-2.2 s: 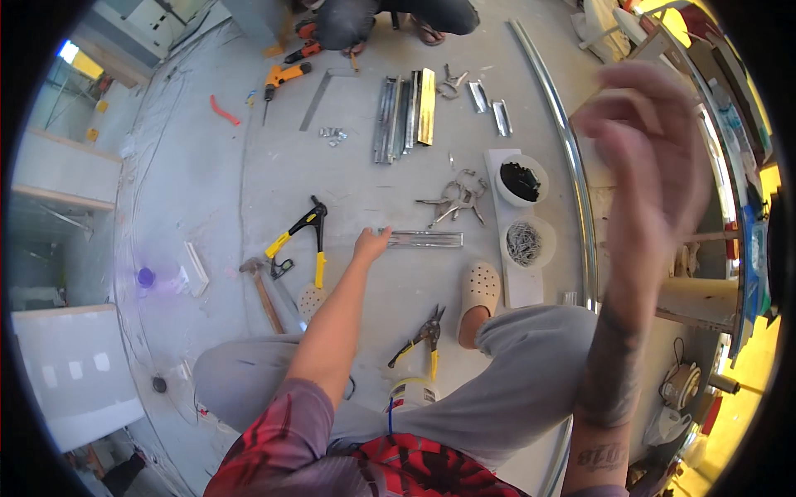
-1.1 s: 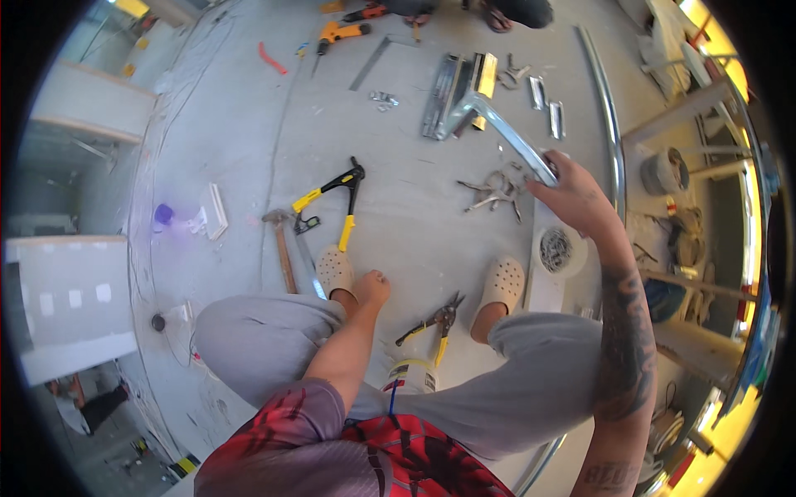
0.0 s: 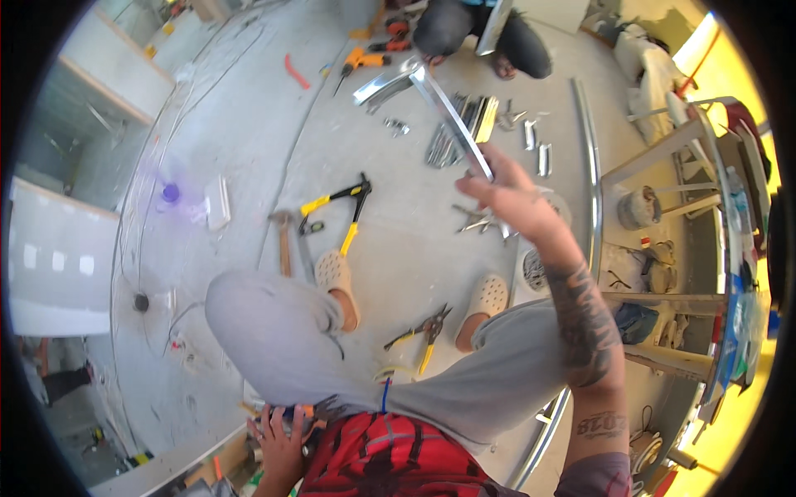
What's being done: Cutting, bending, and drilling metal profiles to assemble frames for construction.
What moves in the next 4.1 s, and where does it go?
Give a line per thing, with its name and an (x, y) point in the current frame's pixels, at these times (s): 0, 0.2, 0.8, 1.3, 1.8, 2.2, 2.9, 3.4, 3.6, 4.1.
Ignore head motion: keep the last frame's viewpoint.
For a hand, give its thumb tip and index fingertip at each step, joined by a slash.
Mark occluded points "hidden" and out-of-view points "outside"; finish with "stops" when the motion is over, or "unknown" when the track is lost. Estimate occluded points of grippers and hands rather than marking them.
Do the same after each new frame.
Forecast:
L-shaped metal profile bracket: (448, 114) (446, 123) (442, 140) (429, 150) (428, 177) (421, 187) (403, 179) (406, 176) (411, 158) (407, 159)
blue and orange pliers: (296, 411) (298, 418) (250, 431) (408, 275) (405, 253) (413, 262) (408, 259) (411, 259) (406, 252) (410, 251)
left hand: (307, 436)/(298, 412) (289, 430)/(287, 404) (225, 447)/(234, 432) (395, 320)/(427, 289) (392, 282)/(422, 258) (399, 288)/(430, 262) (395, 289)/(421, 275) (403, 276)/(417, 250) (410, 265)/(410, 245) (413, 266)/(414, 231)
right hand: (458, 180)/(464, 156) (462, 193)/(446, 172) (469, 206)/(473, 172) (477, 207)/(478, 160) (457, 243)/(471, 173) (463, 251)/(467, 185) (441, 248)/(442, 200) (437, 246)/(446, 197) (428, 234)/(454, 180) (421, 230)/(450, 187)

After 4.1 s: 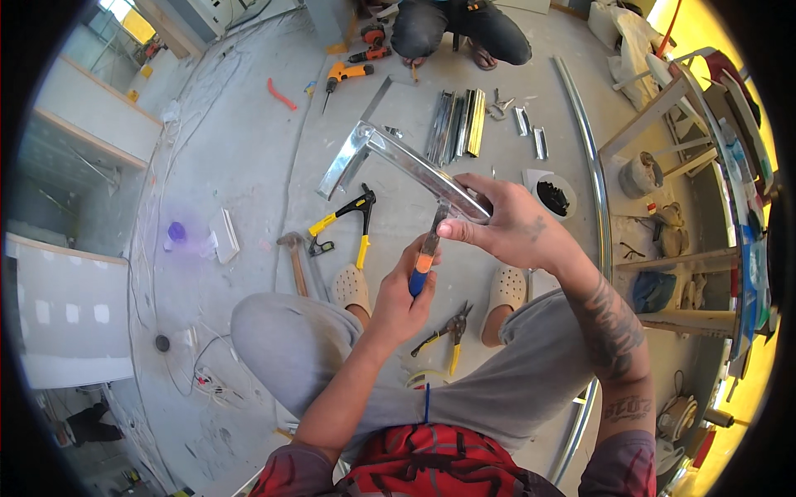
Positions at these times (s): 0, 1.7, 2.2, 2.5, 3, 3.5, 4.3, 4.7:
L-shaped metal profile bracket: (410, 164) (425, 156) (428, 147) (478, 124) (439, 149) (428, 165) (442, 259) (417, 216)
blue and orange pliers: (427, 255) (432, 259) (430, 249) (408, 258) (416, 255) (420, 260) (325, 176) (320, 117)
left hand: (432, 269)/(428, 234) (416, 283)/(428, 255) (409, 283)/(417, 248) (409, 296)/(423, 268) (401, 293)/(406, 233) (401, 291)/(409, 249) (341, 191)/(357, 178) (383, 147)/(367, 122)
right hand: (436, 232)/(457, 186) (439, 246)/(458, 181) (444, 216)/(465, 168) (527, 124)/(454, 156) (463, 185)/(437, 185) (440, 214)/(441, 191) (464, 227)/(435, 239) (431, 234)/(419, 179)

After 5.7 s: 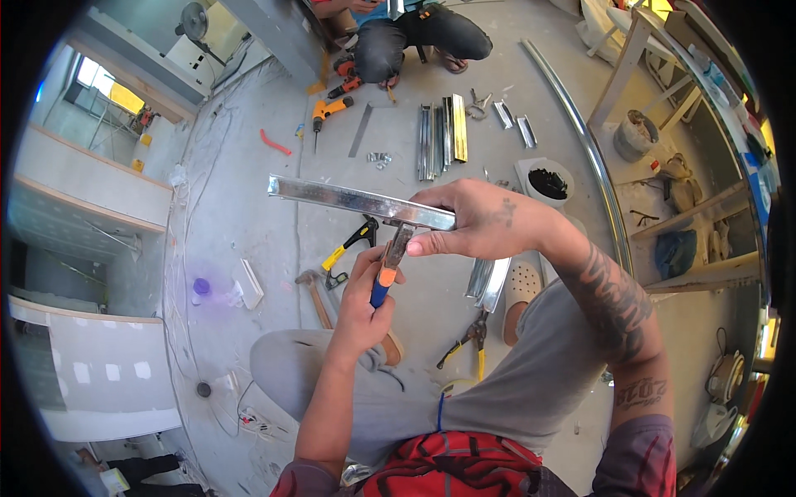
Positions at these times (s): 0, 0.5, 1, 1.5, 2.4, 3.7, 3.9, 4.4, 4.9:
L-shaped metal profile bracket: (408, 212) (410, 214) (413, 193) (415, 189) (420, 184) (421, 176) (419, 184) (443, 177) (493, 146)
blue and orange pliers: (388, 270) (388, 272) (382, 264) (366, 267) (369, 269) (370, 268) (358, 270) (358, 262) (342, 272)
left hand: (382, 293)/(399, 263) (386, 292)/(398, 261) (390, 285)/(398, 254) (393, 289)/(396, 247) (393, 283)/(396, 259) (389, 292)/(392, 251) (390, 288)/(391, 249) (379, 286)/(381, 250) (362, 302)/(369, 255)
right hand: (408, 252)/(409, 217) (403, 257)/(414, 232) (403, 239)/(428, 194) (399, 235)/(429, 199) (403, 251)/(435, 199) (408, 254)/(434, 184) (409, 260)/(429, 184) (434, 180)/(435, 210) (507, 107)/(456, 159)

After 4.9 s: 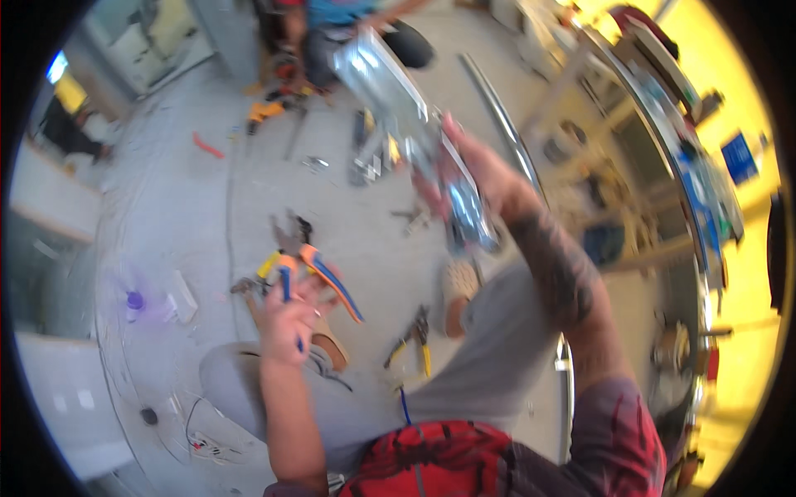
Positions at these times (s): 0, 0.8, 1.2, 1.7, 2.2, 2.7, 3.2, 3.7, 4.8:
L-shaped metal profile bracket: (425, 143) (549, 327) stops
blue and orange pliers: (305, 261) (347, 295) (331, 300) (369, 352) stops
straight metal channel piece: (370, 131) (370, 131) (370, 131) (370, 131) (370, 131) (393, 173) (440, 204) (390, 200) (411, 185)
left hand: (306, 303)/(307, 255) (310, 310)/(314, 283) (360, 303)/(351, 308) (365, 288)/(351, 278) (365, 164)/(346, 152) (377, 228)/(375, 233) (354, 256)/(358, 234) (340, 260)/(332, 222) (366, 313)/(357, 317)
right hand: (449, 105)/(397, 153) (569, 315)/(579, 307) (507, 180)/(506, 142) (380, 310)/(355, 268) (401, 260)/(383, 235) (394, 271)/(387, 226) (404, 244)/(388, 229) (377, 204)/(370, 201) (397, 205)/(389, 170)

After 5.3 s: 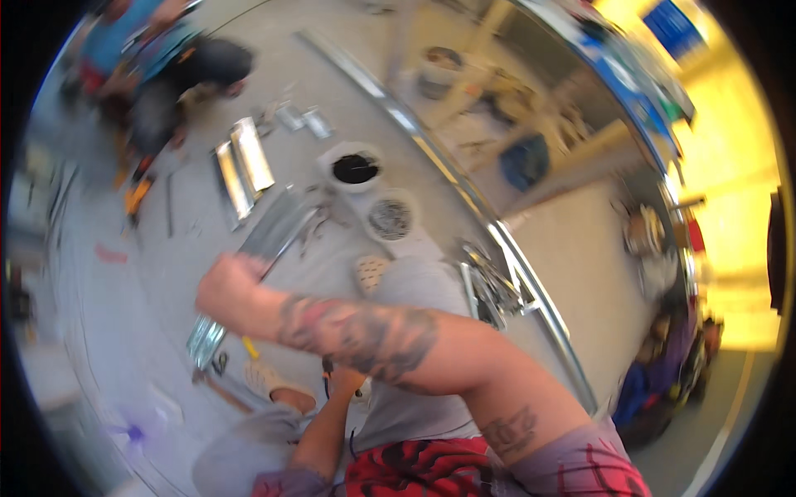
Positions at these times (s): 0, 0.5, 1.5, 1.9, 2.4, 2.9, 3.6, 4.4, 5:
straight metal channel piece: (249, 267) (254, 231) (265, 194) (206, 238) (198, 296) (193, 308) (201, 299) (189, 289) (193, 291)
yellow and black tin snips: hidden hidden (297, 298) (248, 346) (246, 343) (245, 345) (247, 344) (235, 337) (233, 340)
left hand: (368, 358)/(353, 347) (307, 334)/(286, 320) (301, 333)/(295, 334) (284, 360)/(247, 335) (286, 362)/(238, 329) (293, 369)/(235, 338) (293, 375)/(237, 334) (276, 376)/(236, 336) (266, 375)/(243, 345)
right hand: (243, 305)/(237, 298) (243, 281)/(232, 272) (233, 232)/(228, 186) (192, 275)/(170, 222) (202, 331)/(190, 268) (195, 338)/(196, 282) (200, 332)/(199, 272) (188, 329)/(197, 266) (191, 328)/(199, 271)

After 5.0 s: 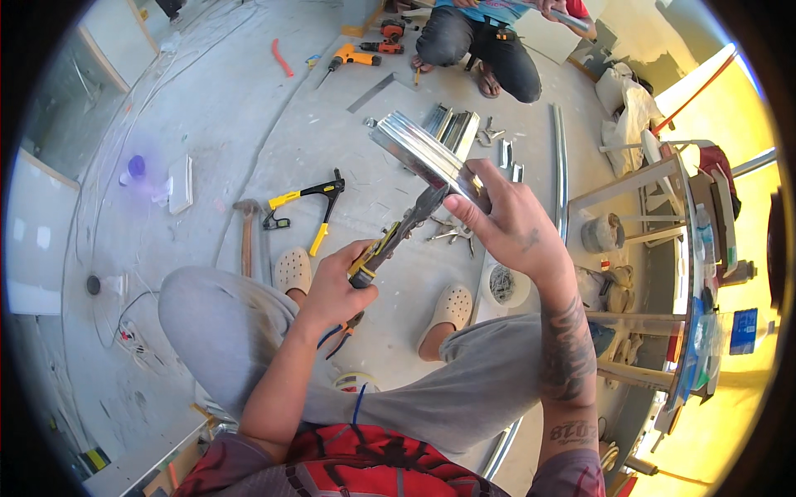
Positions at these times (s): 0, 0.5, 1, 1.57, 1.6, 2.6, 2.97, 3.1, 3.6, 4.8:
straight metal channel piece: (466, 184) (450, 178) (443, 176) (430, 168) (424, 159) (401, 176) (388, 176) (389, 175) (387, 166) (380, 154)
yellow and black tin snips: (397, 235) (393, 232) (391, 231) (323, 211) (316, 208) (393, 261) (393, 261) (395, 260) (398, 260) (394, 248)
left hand: (368, 282)/(379, 244) (381, 263)/(368, 253) (382, 258)/(362, 250) (363, 287)/(383, 249) (361, 285)/(377, 247) (393, 299)/(396, 251) (395, 305)/(398, 249) (396, 306)/(401, 250) (390, 303)/(397, 261) (384, 290)/(385, 259)
right hand: (445, 199)/(471, 178) (435, 201)/(463, 183) (433, 201)/(458, 179) (440, 209)/(395, 198) (433, 210)/(404, 182) (455, 231)/(467, 191) (447, 236)/(462, 192) (447, 234)/(461, 191) (448, 232)/(462, 181) (441, 226)/(456, 178)

